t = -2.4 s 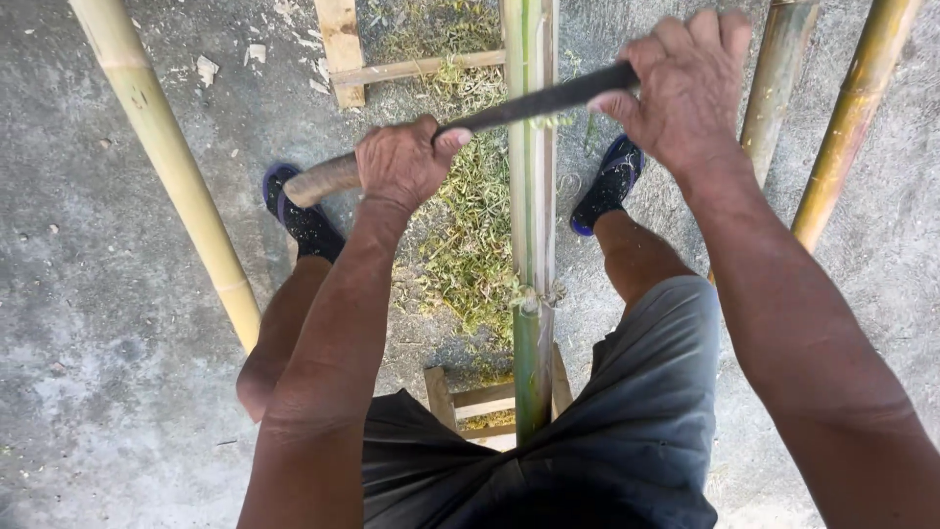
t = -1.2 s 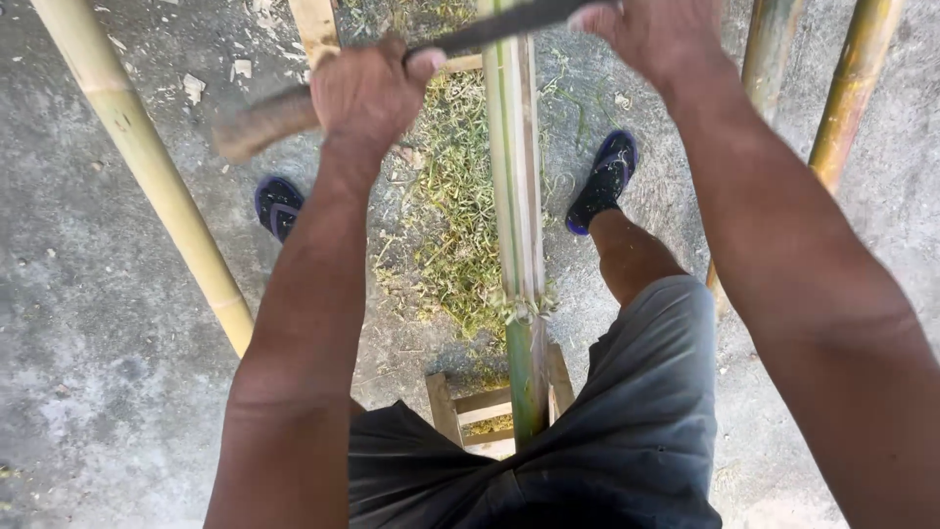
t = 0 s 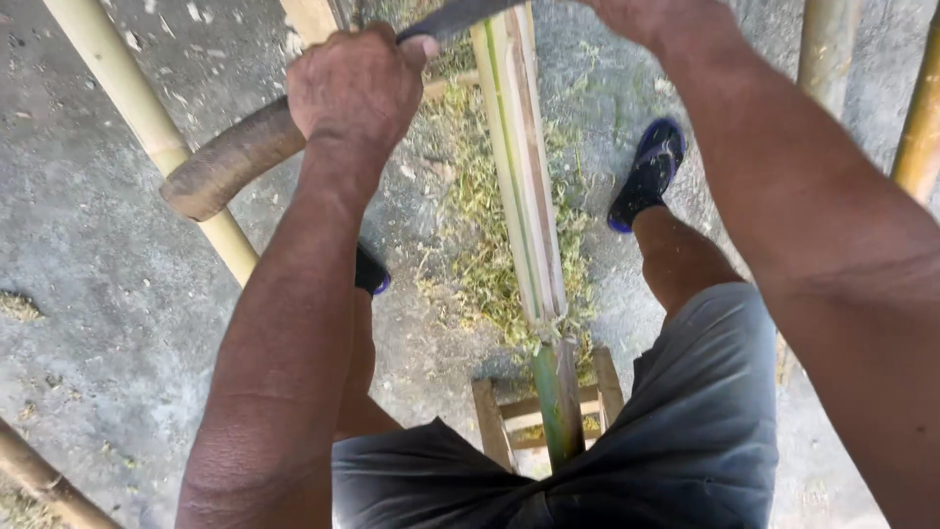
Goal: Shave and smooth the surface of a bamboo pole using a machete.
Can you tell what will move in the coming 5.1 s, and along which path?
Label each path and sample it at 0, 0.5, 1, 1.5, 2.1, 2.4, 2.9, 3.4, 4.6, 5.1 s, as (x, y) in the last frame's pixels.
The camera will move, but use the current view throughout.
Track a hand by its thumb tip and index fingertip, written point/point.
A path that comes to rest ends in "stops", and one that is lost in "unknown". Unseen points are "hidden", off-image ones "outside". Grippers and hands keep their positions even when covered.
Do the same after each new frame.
machete with wooden handle: (411, 35) (464, 152) (504, 318) (424, 50) (438, 143) (431, 89) (479, 305) (438, 169) (473, 354) (428, 101)
left hand: (427, 50)/(382, 80) (460, 171)/(421, 195) (507, 332)/(478, 341) (422, 73)/(380, 90) (431, 168)/(399, 185) (424, 107)/(387, 120) (477, 318)/(437, 333) (431, 192)/(393, 205) (468, 366)/(437, 377) (427, 119)/(391, 135)
right hand: (563, 20)/(575, 2) (569, 121)/(605, 60) (604, 285)/(629, 228) (554, 10)/outside (567, 131)/(593, 62) (555, 57)/outside (579, 268)/(603, 211) (546, 124)/(573, 49) (580, 314)/(603, 262) unknown

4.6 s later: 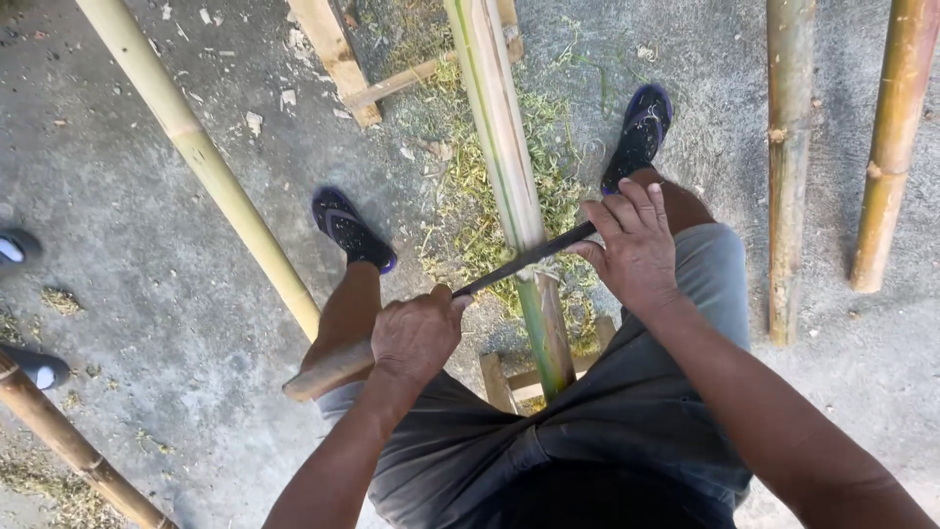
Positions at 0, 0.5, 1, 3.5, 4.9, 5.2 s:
machete with wooden handle: (470, 288) (409, 52) (413, 54) (409, 48) (411, 108) (496, 273)
left hand: (465, 297)/(439, 311) (409, 65)/(381, 86) (410, 77)/(389, 91) (394, 69)/(376, 88) (410, 131)/(384, 149) (474, 286)/(462, 292)

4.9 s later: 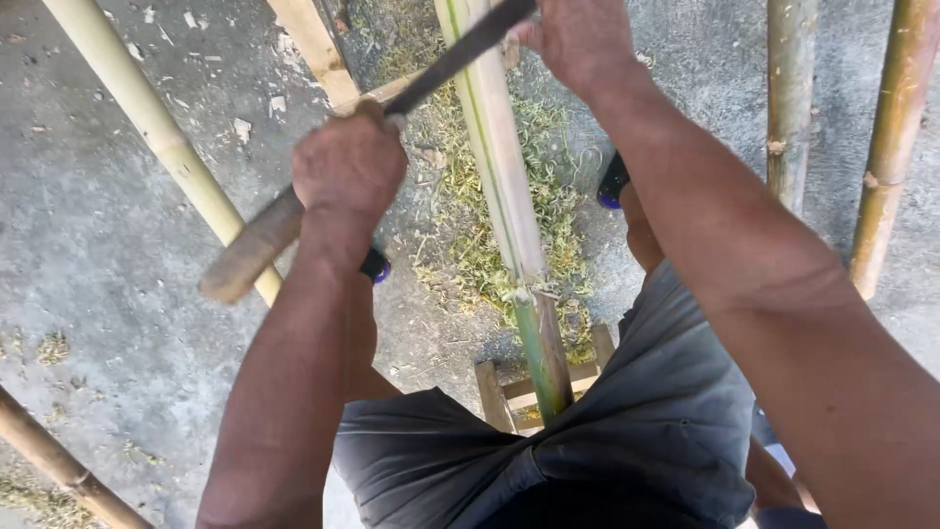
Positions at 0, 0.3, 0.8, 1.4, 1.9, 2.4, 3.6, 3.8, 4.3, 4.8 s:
machete with wooden handle: (401, 103) (485, 269) (490, 297) (500, 307) (512, 310) (482, 230) (524, 257) (531, 297) (493, 260) (499, 281)
left hand: (399, 123)/(374, 142) (463, 280)/(452, 286) (479, 292)/(453, 296) (484, 309)/(463, 316) (498, 310)/(480, 306) (476, 257)/(461, 270) (511, 275)/(486, 282) (509, 296)/(487, 297) (495, 273)/(468, 286) (476, 274)/(455, 278)
right hand: (519, 58)/(532, 11) (561, 223)/(577, 170) (533, 328)/(568, 291) (519, 352)/(542, 331) (520, 342)/(543, 325) (522, 345)/(544, 328) (528, 340)/(548, 323) (526, 344)/(551, 325) (525, 354)/(554, 328) (527, 357)/(560, 327)

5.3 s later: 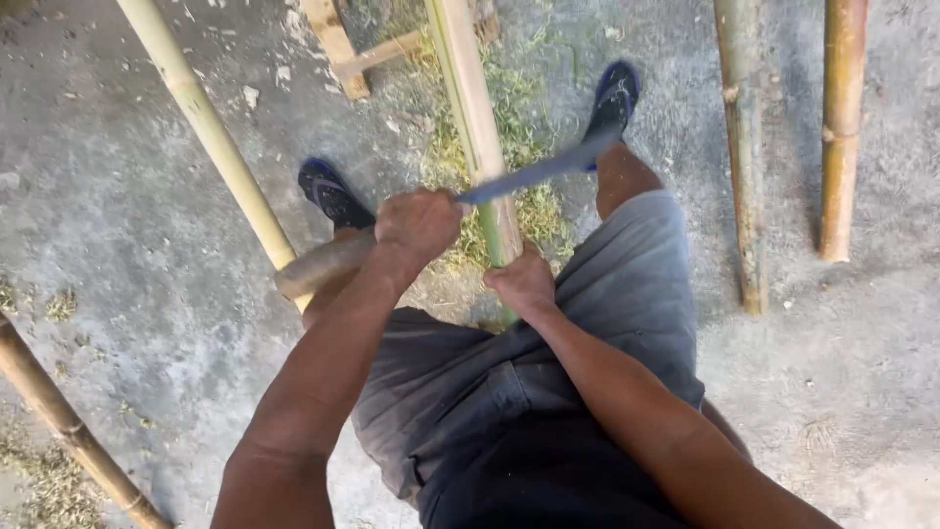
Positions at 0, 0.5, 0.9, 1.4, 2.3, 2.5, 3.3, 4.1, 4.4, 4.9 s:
machete with wooden handle: (467, 197) (473, 186) (342, 187) (365, 190) (373, 165) (374, 170) (365, 112) outside outside outside
partly shaved green bamboo pole: (482, 154) (481, 137) (482, 126) (461, 68) (456, 59) (461, 65) (468, 66) (455, 74) (448, 64) (452, 63)
left hand: (459, 191)/(436, 199) (462, 196)/(447, 214) (377, 200)/(372, 215) (386, 196)/(383, 208) (393, 176)/(387, 190) (396, 177)/(388, 193) (392, 186)/(394, 181) outside/(341, 26) outside outside
right hand: (491, 269)/(521, 248) (492, 269)/(514, 249) (496, 268)/(526, 248) (445, 167)/(505, 118) (438, 157)/(482, 115) (447, 159)/(484, 116) (456, 158)/(477, 134) (460, 165)/(475, 146) (454, 169)/(476, 139) (455, 164)/(478, 137)

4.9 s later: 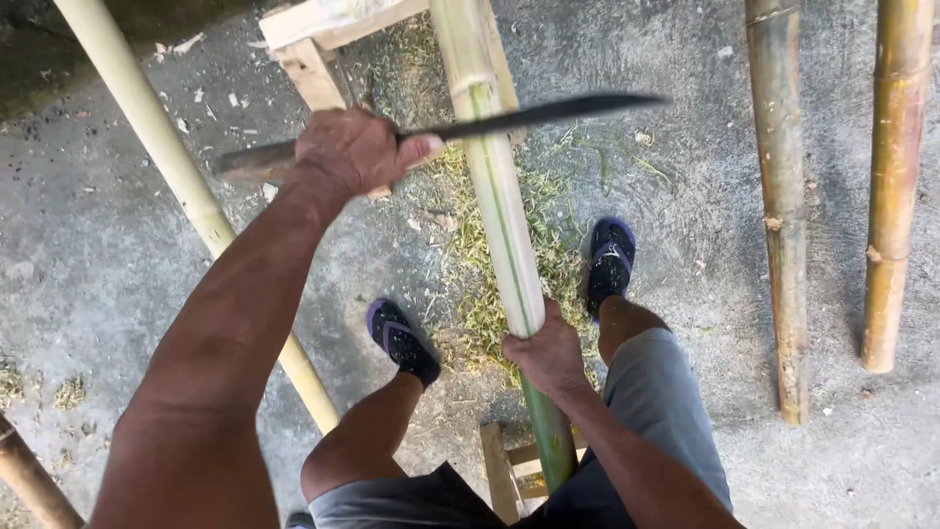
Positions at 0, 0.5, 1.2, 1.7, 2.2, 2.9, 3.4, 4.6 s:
machete with wooden handle: (444, 134) (456, 127) (445, 162) (442, 156) (442, 120) (420, 76) (444, 136) (448, 134)
left hand: (429, 144)/(366, 163) (433, 140)/(382, 164) (446, 164)/(376, 189) (445, 151)/(372, 176) (450, 134)/(379, 166) (426, 99)/(356, 133) (432, 153)/(372, 184) (452, 139)/(380, 162)

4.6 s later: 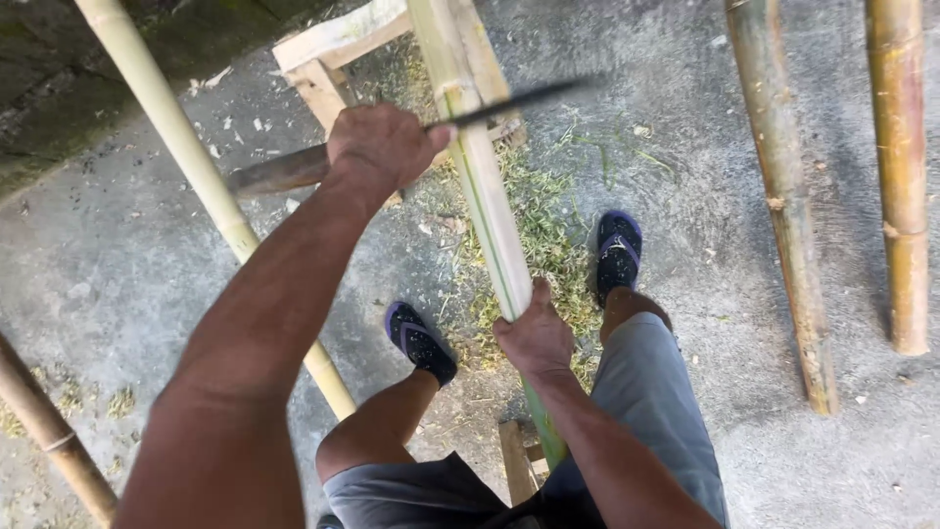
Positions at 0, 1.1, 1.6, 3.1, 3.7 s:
machete with wooden handle: (438, 128) (430, 117) (420, 112) (447, 211) (416, 101)
left hand: (441, 131)/(378, 157) (439, 121)/(379, 154) (438, 113)/(381, 149) (450, 212)/(390, 234) (424, 142)/(373, 171)

